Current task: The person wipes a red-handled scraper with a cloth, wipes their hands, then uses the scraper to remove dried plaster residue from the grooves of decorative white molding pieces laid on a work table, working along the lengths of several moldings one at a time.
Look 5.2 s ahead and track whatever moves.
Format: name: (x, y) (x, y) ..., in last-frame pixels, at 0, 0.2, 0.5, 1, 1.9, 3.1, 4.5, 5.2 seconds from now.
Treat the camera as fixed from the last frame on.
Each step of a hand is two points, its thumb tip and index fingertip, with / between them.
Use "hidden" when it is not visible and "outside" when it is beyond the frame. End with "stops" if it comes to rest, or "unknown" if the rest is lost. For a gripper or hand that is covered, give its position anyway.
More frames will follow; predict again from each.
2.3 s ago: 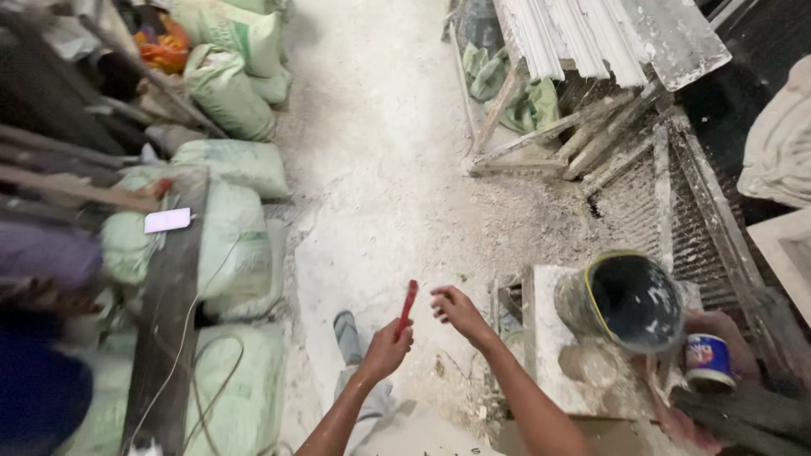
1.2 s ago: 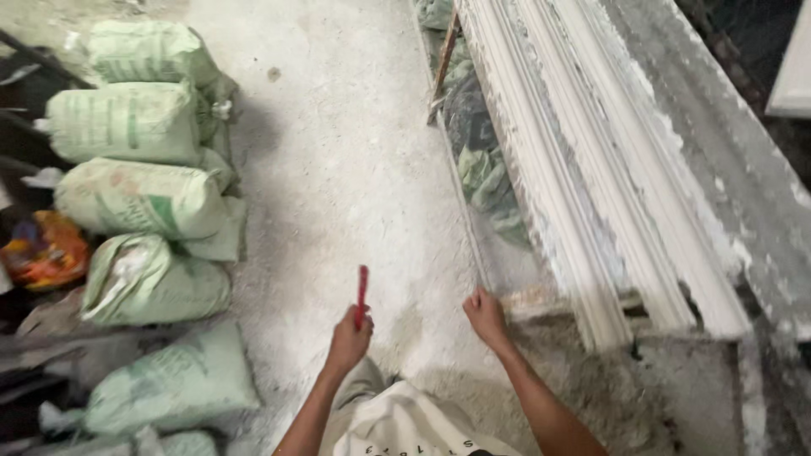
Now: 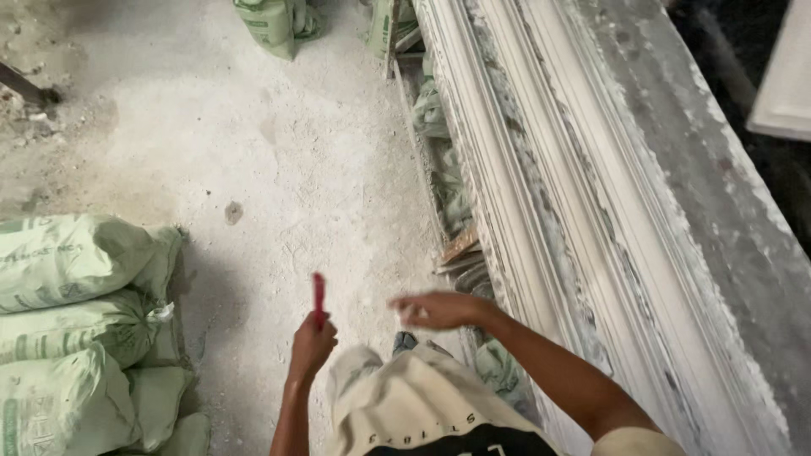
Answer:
red plastic scraper: (318, 299) (299, 270) (372, 137) (397, 24) outside outside stops
left hand: (329, 320)/(330, 314) (316, 266)/(315, 275) (368, 132)/(364, 139) (388, 8)/(389, 13) outside outside outside outside
right hand: (407, 319)/(400, 299) (392, 212)/(389, 200) (388, 120)/(384, 117) (428, 29)/(424, 32) outside outside outside outside

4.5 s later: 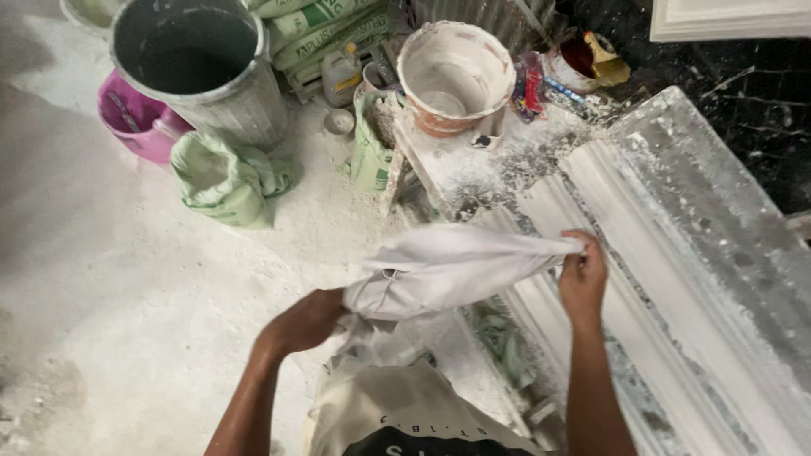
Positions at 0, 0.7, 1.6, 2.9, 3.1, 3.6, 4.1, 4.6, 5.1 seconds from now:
white cloth: (450, 269) (381, 262) (363, 236) (391, 354) (364, 327) (369, 253) (404, 255) (415, 222) (310, 199)
left hand: (347, 313)/(369, 310) (363, 327)/(393, 316) (368, 230)/(386, 207) (404, 349)/(426, 338) (363, 327)/(381, 317) (410, 271)/(424, 248) (382, 280)/(390, 259) (253, 167)/(323, 168) (289, 199)/(317, 179)
right hand: (571, 244)/(564, 233) (401, 168)/(406, 150) (366, 251)/(361, 237) (345, 325)/(352, 302) (346, 366)/(353, 338) (345, 290)/(372, 251) (426, 238)/(439, 224) (392, 220)/(392, 204) (340, 175)/(340, 170)

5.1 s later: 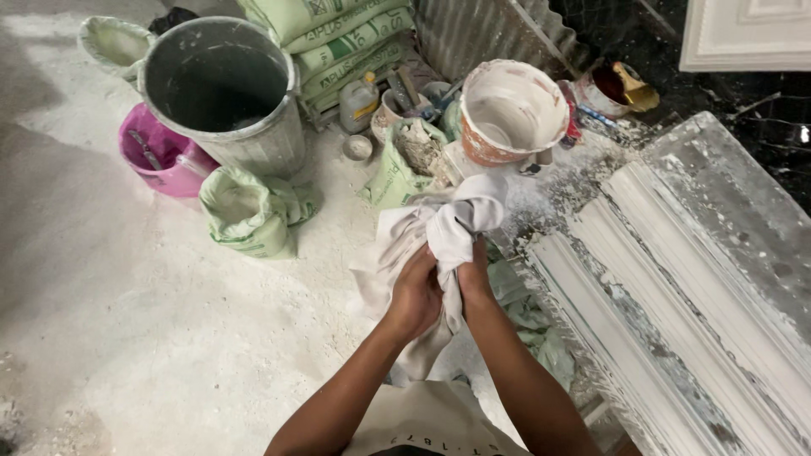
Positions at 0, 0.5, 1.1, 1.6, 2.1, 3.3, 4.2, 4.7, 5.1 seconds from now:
white cloth: (431, 247) (481, 230) (612, 167) outside outside hidden hidden hidden hidden
plaster-coated orange bucket: (512, 111) (512, 111) (512, 111) (512, 111) (512, 111) (508, 131) (454, 72) (462, 77) (493, 76)
small plaster-coated scoop: (539, 160) (539, 160) (539, 160) (539, 160) (539, 160) (539, 160) (543, 139) (542, 135) (549, 53)
left hand: (431, 251)/(449, 231) (481, 259)/(480, 219) (696, 227)/(704, 196) unknown
right hand: (455, 222)/(448, 216) (477, 247)/(480, 223) outside outside (705, 282)/(700, 273) (547, 177)/(552, 174) (543, 170)/(544, 165) (541, 163)/(542, 161) (557, 84)/(559, 89)

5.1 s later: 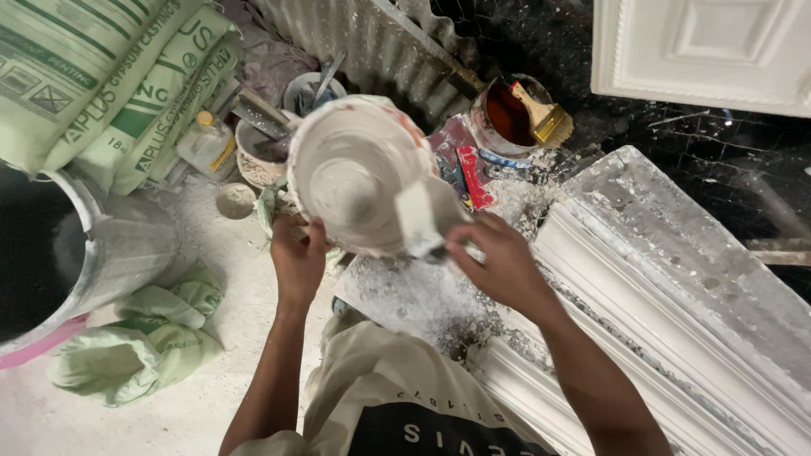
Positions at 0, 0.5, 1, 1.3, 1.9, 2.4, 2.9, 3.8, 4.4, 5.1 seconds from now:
plaster-coated orange bucket: (362, 175) (391, 168) (355, 87) (373, 97) (363, 127) stops
small plaster-coated scoop: (427, 217) (362, 172) (345, 112) (370, 118) (359, 140) stops
small metal blade tool with dark and yellow handle: (462, 204) (462, 204) (462, 204) (462, 204) (462, 204) (357, 223) (374, 263) (343, 265) (406, 304) (367, 314)
left hand: (318, 220)/(312, 222) (333, 204)/(326, 205) (342, 95)/(343, 109) (371, 98)/(371, 109) (362, 165)/(356, 166) (341, 246)/(327, 215) (386, 278)/(373, 260) (355, 270)/(333, 243) (410, 335)/(379, 301) (365, 319)/(348, 288)
right hand: (449, 247)/(453, 246) (368, 199)/(366, 195) (489, 220)/(490, 213) (472, 269)/(470, 259) (454, 201)/(454, 187) (356, 218)/(360, 218) (364, 276)/(375, 271) (354, 293)/(333, 274) (409, 332)/(406, 317) (356, 317)/(364, 337)

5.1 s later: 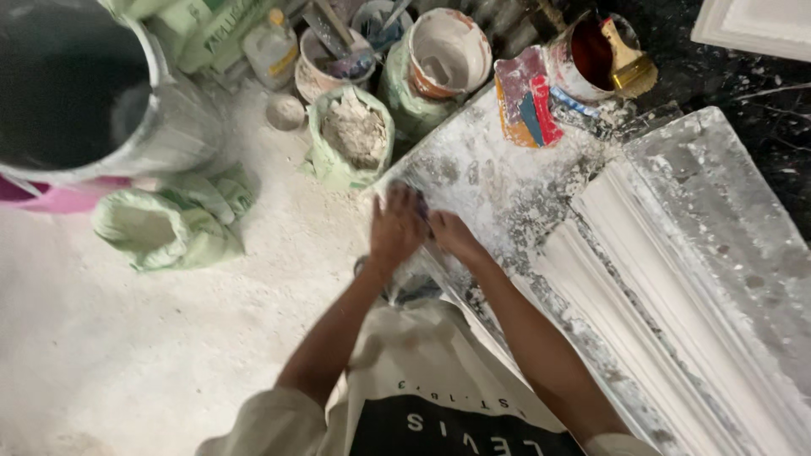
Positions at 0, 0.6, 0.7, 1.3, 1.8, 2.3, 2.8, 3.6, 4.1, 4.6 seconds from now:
small metal blade tool with dark and yellow handle: (423, 213) (471, 268) (467, 269) (455, 324) (461, 318) (467, 315) (474, 313) (466, 309) (485, 301) (487, 307)
left hand: (422, 213)/(414, 183) (473, 281)/(472, 263) (472, 279)/(471, 258) (449, 337)/(446, 325) (452, 333)/(445, 323) (451, 330)/(446, 320) (452, 328)/(450, 320) (461, 324)/(458, 317) (478, 311)/(476, 299) (471, 318)/(475, 305)
right hand: (421, 201)/(421, 224) (451, 330)/(462, 296) (471, 333)/(480, 308) (504, 344)/(526, 317) (508, 342)/(526, 315) (481, 291)/(489, 293) (506, 295)/(502, 295) (510, 306)/(512, 294) (513, 301)/(520, 296) (518, 300)/(525, 300)

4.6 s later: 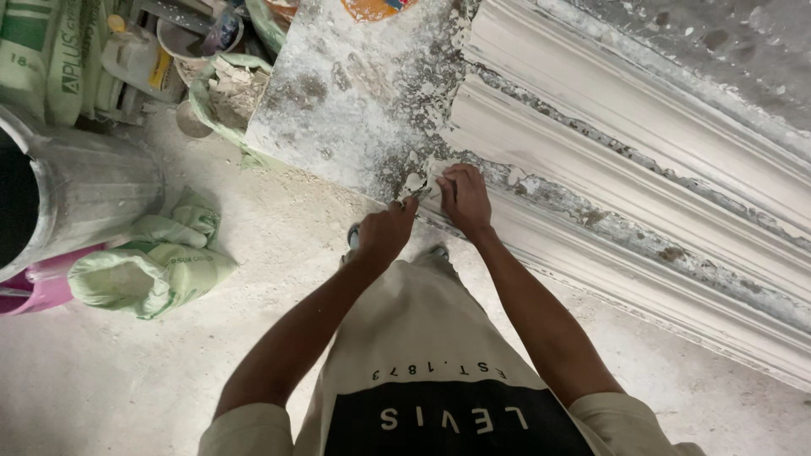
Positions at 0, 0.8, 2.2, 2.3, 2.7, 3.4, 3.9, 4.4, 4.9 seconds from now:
small metal blade tool with dark and yellow handle: (419, 194) (421, 189) (428, 157) (427, 152) (444, 134) (427, 127) (427, 136) (446, 127) (454, 119)
left hand: (409, 211)/(408, 198) (405, 204)/(403, 192) (422, 173)/(416, 157) (425, 171)/(418, 155) (436, 152)/(432, 134) (429, 147)/(423, 139) (425, 161)/(418, 152) (434, 152)/(430, 137) (445, 139)/(440, 134)
right hand: (433, 169)/(441, 167) (436, 168)/(444, 167) (441, 178)/(446, 180) (445, 178)/(446, 175) (469, 122)/(479, 90) (456, 122)/(454, 87) (433, 95)/(437, 97) (459, 79)/(464, 82) (465, 81)/(462, 68)

